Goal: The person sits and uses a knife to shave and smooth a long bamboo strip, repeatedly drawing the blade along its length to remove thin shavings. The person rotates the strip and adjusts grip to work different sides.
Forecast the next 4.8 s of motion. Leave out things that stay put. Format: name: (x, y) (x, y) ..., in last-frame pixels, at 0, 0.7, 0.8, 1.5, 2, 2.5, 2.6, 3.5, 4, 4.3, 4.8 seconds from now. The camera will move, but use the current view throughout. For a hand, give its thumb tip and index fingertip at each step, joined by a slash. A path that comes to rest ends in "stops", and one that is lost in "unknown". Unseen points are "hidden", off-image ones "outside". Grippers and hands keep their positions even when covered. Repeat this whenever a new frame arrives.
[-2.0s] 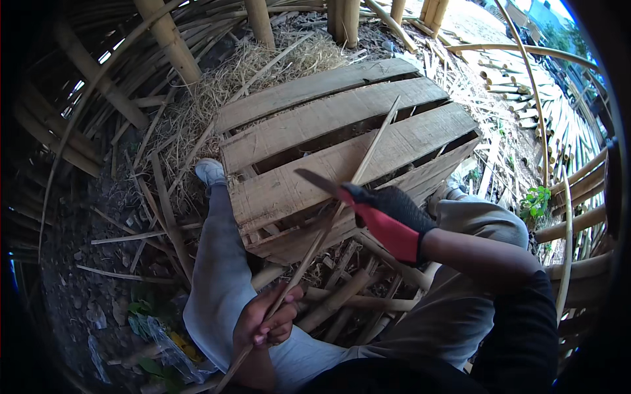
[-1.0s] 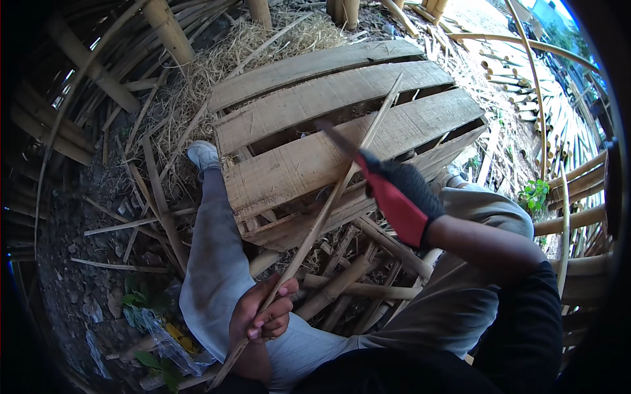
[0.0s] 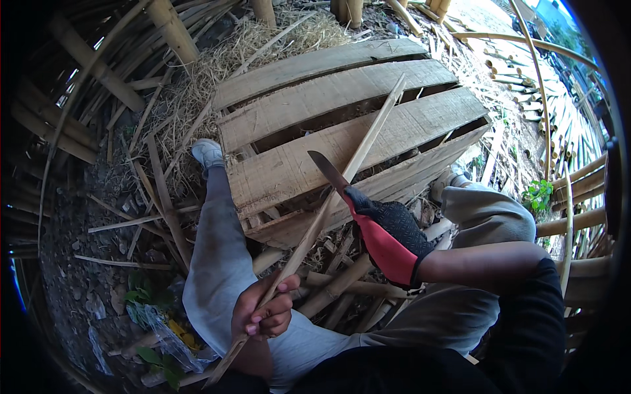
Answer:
long bamboo strip: (320, 221) (321, 222) (323, 223) (322, 225) (342, 230) (368, 211) (368, 210) (337, 222) (331, 222) (336, 223) (335, 218)
small knife with pink handle: (341, 185) (348, 164) (332, 191) (304, 235) (310, 232) (380, 156) (393, 140) (409, 122) (380, 152) (404, 133) (402, 138)
left hand: (276, 271)/(276, 288) (275, 274)/(278, 292) (276, 273)/(279, 292) (276, 274)/(278, 290) (285, 275)/(295, 292) (290, 280)/(306, 297) (285, 280)/(298, 299) (278, 269)/(285, 288) stops
right hand: (351, 192)/(356, 197) (360, 172)/(359, 201) (341, 214)/(341, 222) (338, 248)/(325, 227) (330, 242)/(325, 224) (385, 172)/(389, 159) (397, 157)/(400, 148) (415, 135)/(419, 157) (393, 164)/(394, 189) (401, 157)/(401, 188) (404, 150)/(407, 180)

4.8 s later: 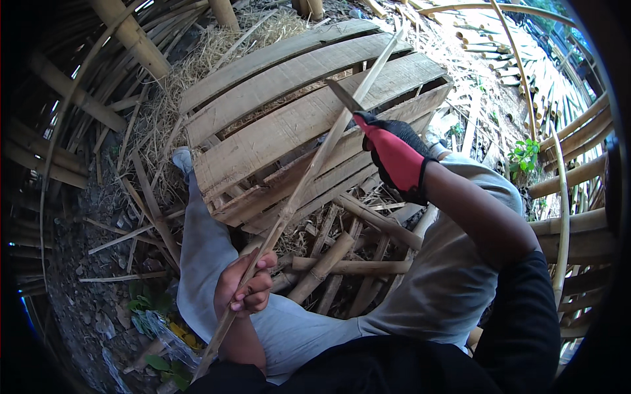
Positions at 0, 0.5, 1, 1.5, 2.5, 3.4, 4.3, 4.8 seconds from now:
long bamboo strip: (300, 193) (296, 192) (296, 191) (305, 188) (310, 187) (319, 187) (319, 188) (315, 174)
small knife with pink handle: (355, 109) (346, 123) (318, 165) (304, 216) (315, 203) (314, 197) (358, 120) (324, 157)
left hand: (254, 250)/(255, 264) (253, 251)/(256, 264) (253, 249)/(257, 265) (257, 246)/(262, 260) (263, 242)/(292, 232) (283, 222)/(292, 237) (287, 228)/(289, 233) (269, 238)/(273, 246)
right hand: (358, 120)/(366, 149) (353, 132)/(354, 165) (323, 178)/(339, 204) (334, 189)/(332, 203) (329, 208)/(333, 203) (325, 176)/(345, 191) (370, 115)/(371, 100) (337, 144)/(353, 154)

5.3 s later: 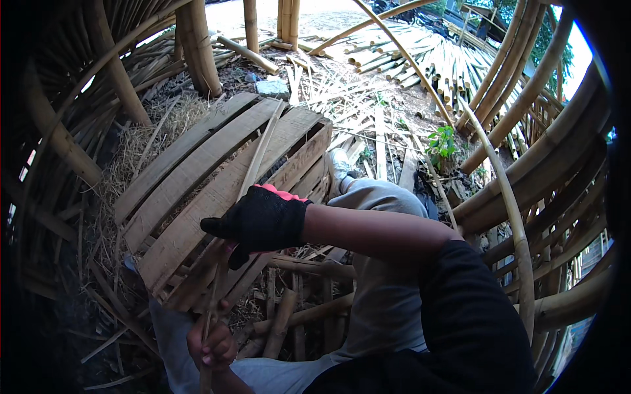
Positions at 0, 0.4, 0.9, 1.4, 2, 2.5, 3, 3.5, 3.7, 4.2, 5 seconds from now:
long bamboo strip: (226, 241) (220, 245) (210, 246) (212, 247) (215, 246) (217, 241) (216, 238) (215, 234) (214, 234) (212, 231) (214, 262)
small knife with pink handle: (225, 241) (214, 262) (209, 227) (206, 268) (207, 273) (211, 268) (212, 256) (210, 251) (209, 252) (212, 227) (212, 257)
left hand: (202, 316)/(219, 308) (198, 305)/(213, 306) (195, 315)/(200, 318) (195, 313)/(201, 315) (195, 315)/(202, 316) (196, 317)/(203, 319) (192, 316)/(202, 316) (191, 320)/(208, 311) (190, 315)/(204, 311) (187, 327)/(206, 307) (201, 316)/(204, 322)
right hand: (236, 261)/(235, 242) (224, 272)/(224, 258) (220, 250)/(230, 239) (217, 278)/(222, 264) (215, 278)/(234, 269) (221, 272)/(238, 265) (213, 264)/(242, 254) (215, 247)/(240, 240) (206, 259)/(236, 250) (208, 230)/(235, 226) (208, 261)/(229, 243)

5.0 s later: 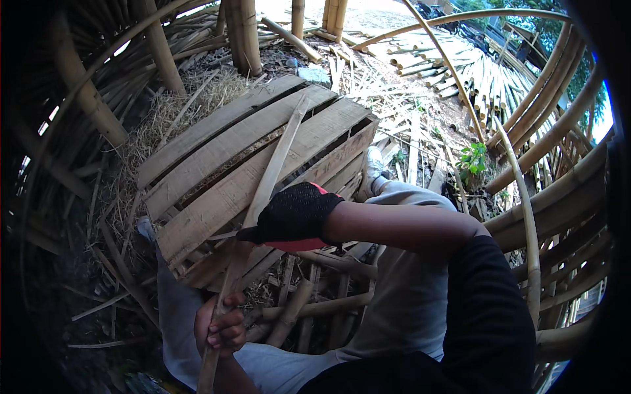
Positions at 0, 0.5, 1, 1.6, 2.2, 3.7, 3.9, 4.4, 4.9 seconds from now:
long bamboo strip: (245, 238) (247, 246) (250, 248) (262, 252) (259, 255) (254, 252) (255, 262) (251, 289) (240, 293)
small knife with pink handle: (246, 233) (251, 229) (253, 239) (277, 198) (266, 266) (259, 243) (280, 196) (292, 179) (270, 184)
left hand: (219, 292)/(223, 300) (226, 294)/(226, 301) (227, 294)/(227, 303) (232, 296)/(244, 312) (239, 277)/(250, 288) (244, 288)/(249, 292) (243, 290)/(248, 292) (251, 282)/(256, 288) (239, 291)/(243, 296)
right hand: (243, 238)/(265, 221) (257, 232)/(264, 205) (264, 242)/(284, 227) (273, 217)/(284, 191) (268, 265)/(283, 258) (275, 196)/(298, 207) (280, 185)/(311, 205) (287, 168)/(317, 187) (270, 171)/(294, 193)

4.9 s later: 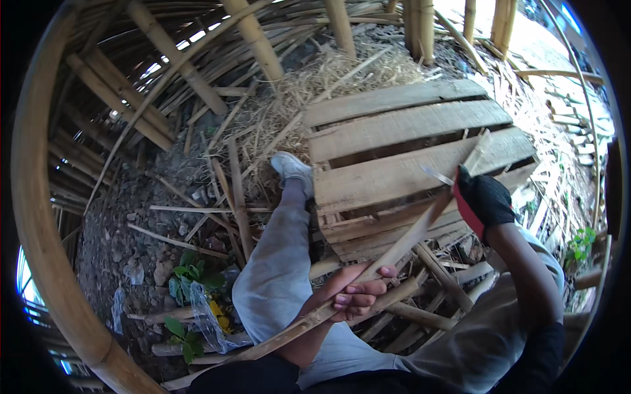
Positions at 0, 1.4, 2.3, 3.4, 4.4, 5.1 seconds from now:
long bamboo strip: (380, 266) (412, 233) (415, 230) (402, 220) (395, 236) (395, 236)
small knife with pink handle: (452, 183) (483, 169) (450, 191) (434, 188) (414, 223) (435, 199)
left hand: (378, 264)/(381, 270) (370, 263)/(374, 268) (364, 264)/(369, 270) (354, 244)/(364, 258) (358, 252)/(361, 268) (363, 249)/(367, 265)
right hand: (459, 172)/(465, 202) (473, 168)/(489, 192) (455, 197)/(464, 200) (436, 198)/(449, 206) (418, 231)/(436, 231) (437, 198)/(453, 212)

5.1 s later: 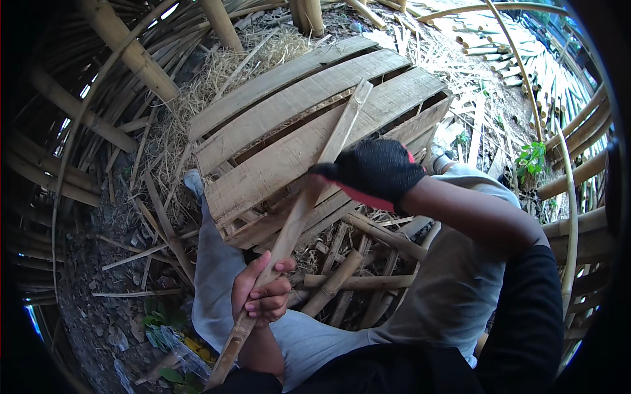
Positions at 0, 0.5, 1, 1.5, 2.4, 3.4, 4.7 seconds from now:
long bamboo strip: (293, 227) (292, 220) (293, 221) (299, 219) (291, 220) (294, 227) (386, 222)
small knife with pink handle: (323, 172) (304, 209) (314, 183) (330, 161) (302, 199) (339, 152) (464, 41)
left hand: (266, 251)/(276, 267) (260, 251)/(270, 269) (261, 250)/(272, 267) (263, 250)/(276, 263) (260, 250)/(274, 261) (270, 246)/(281, 261) (482, 52)/(499, 90)
right hand: (321, 172)/(352, 176) (312, 216)/(339, 205) (315, 191)/(343, 187) (320, 191)/(351, 191) (308, 209)/(332, 197) (331, 163)/(363, 166) (486, 25)/(448, 33)

